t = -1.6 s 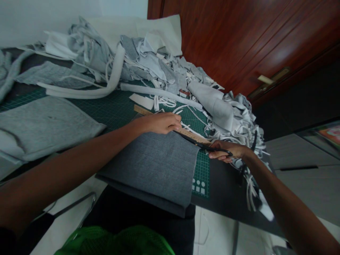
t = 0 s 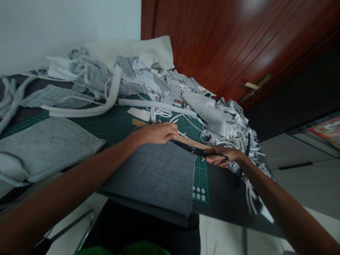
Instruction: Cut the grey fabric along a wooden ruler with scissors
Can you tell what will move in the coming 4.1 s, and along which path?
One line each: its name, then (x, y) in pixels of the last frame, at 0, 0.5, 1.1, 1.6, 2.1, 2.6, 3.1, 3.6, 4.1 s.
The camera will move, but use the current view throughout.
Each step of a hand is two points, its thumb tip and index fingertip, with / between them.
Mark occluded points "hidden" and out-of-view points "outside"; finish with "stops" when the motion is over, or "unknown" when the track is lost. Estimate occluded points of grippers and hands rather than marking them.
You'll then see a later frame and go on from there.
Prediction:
right hand: (205, 162)/(212, 160) (204, 162)/(209, 159) (199, 160)/(207, 158) (200, 161)/(207, 159) (201, 161)/(203, 158) (200, 161)/(203, 157) (200, 160)/(205, 157) (201, 162)/(207, 159) (201, 161)/(208, 160)

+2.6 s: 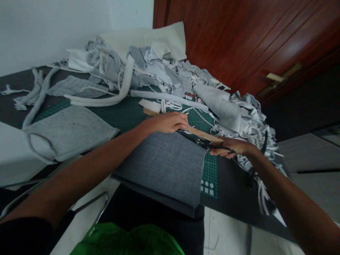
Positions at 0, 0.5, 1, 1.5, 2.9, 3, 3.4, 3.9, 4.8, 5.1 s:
black-handled scissors: (205, 144) (204, 144) (205, 144) (205, 144) (205, 144) (204, 144) (200, 142) (196, 141) stops
wooden ruler: (183, 126) (182, 126) (183, 127) (183, 127) (182, 122) (184, 122) (184, 122) (186, 122) (189, 121) (189, 119)
left hand: (183, 128)/(190, 131) (183, 128)/(190, 131) (185, 128)/(189, 132) (186, 128)/(188, 131) (185, 123)/(188, 126) (186, 123)/(189, 126) (186, 122)/(187, 128) (187, 122)/(187, 129) (188, 120)/(190, 126) (189, 118)/(192, 123)
right hand: (210, 155)/(212, 151) (209, 154)/(215, 151) (210, 156)/(217, 154) (211, 155)/(218, 155) (211, 154)/(219, 154) (210, 154)/(219, 154) (205, 153)/(216, 153) (200, 151)/(211, 150) stops

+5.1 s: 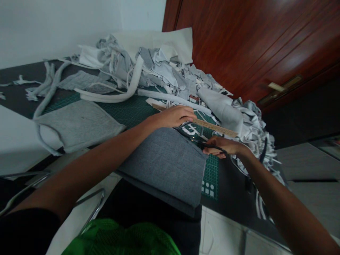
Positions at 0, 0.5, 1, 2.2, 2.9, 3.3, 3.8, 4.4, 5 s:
black-handled scissors: (198, 143) (200, 143) (198, 142) (197, 136) (196, 137) stops
wooden ruler: (194, 120) (193, 119) (192, 122) (189, 119) (182, 120) (183, 120) (181, 121) (179, 119) (179, 119)
left hand: (193, 120)/(196, 124) (193, 118)/(195, 122) (191, 122)/(193, 127) (165, 118)/(166, 119) (163, 118)/(165, 120) (164, 116)/(167, 119) (165, 115)/(167, 119) (166, 119)/(166, 120) (166, 119)/(167, 120)
right hand: (202, 154)/(212, 153) (205, 156)/(214, 153) (202, 154)/(207, 154) (203, 150)/(206, 151) stops

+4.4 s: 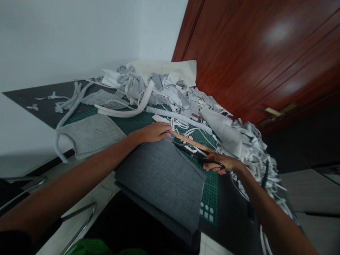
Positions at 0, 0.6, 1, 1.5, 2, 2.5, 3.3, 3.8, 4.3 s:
black-handled scissors: (198, 157) (198, 156) (192, 153) stops
right hand: (203, 169)/(207, 170) (202, 166)/(207, 169) (195, 164)/(202, 166) (196, 165)/(201, 166) (197, 165)/(201, 166) (197, 164)/(201, 166) (198, 166)/(198, 168) stops

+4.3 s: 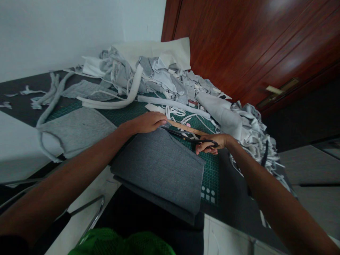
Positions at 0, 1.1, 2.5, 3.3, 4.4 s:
black-handled scissors: (190, 140) (187, 141) (187, 140) (184, 139) (181, 137)
right hand: (196, 152)/(196, 155) (191, 151)/(196, 155) (193, 153)/(194, 155) (188, 149)/(195, 153) (183, 150)/(188, 152)

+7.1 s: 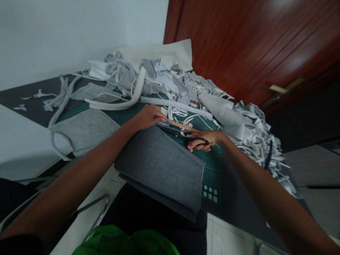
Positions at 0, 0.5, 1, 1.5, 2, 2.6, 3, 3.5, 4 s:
right hand: (188, 151)/(190, 152) (187, 148)/(191, 150) (184, 145)/(190, 150) (181, 144)/(188, 149) (179, 145)/(186, 149) (181, 147)/(185, 149) stops

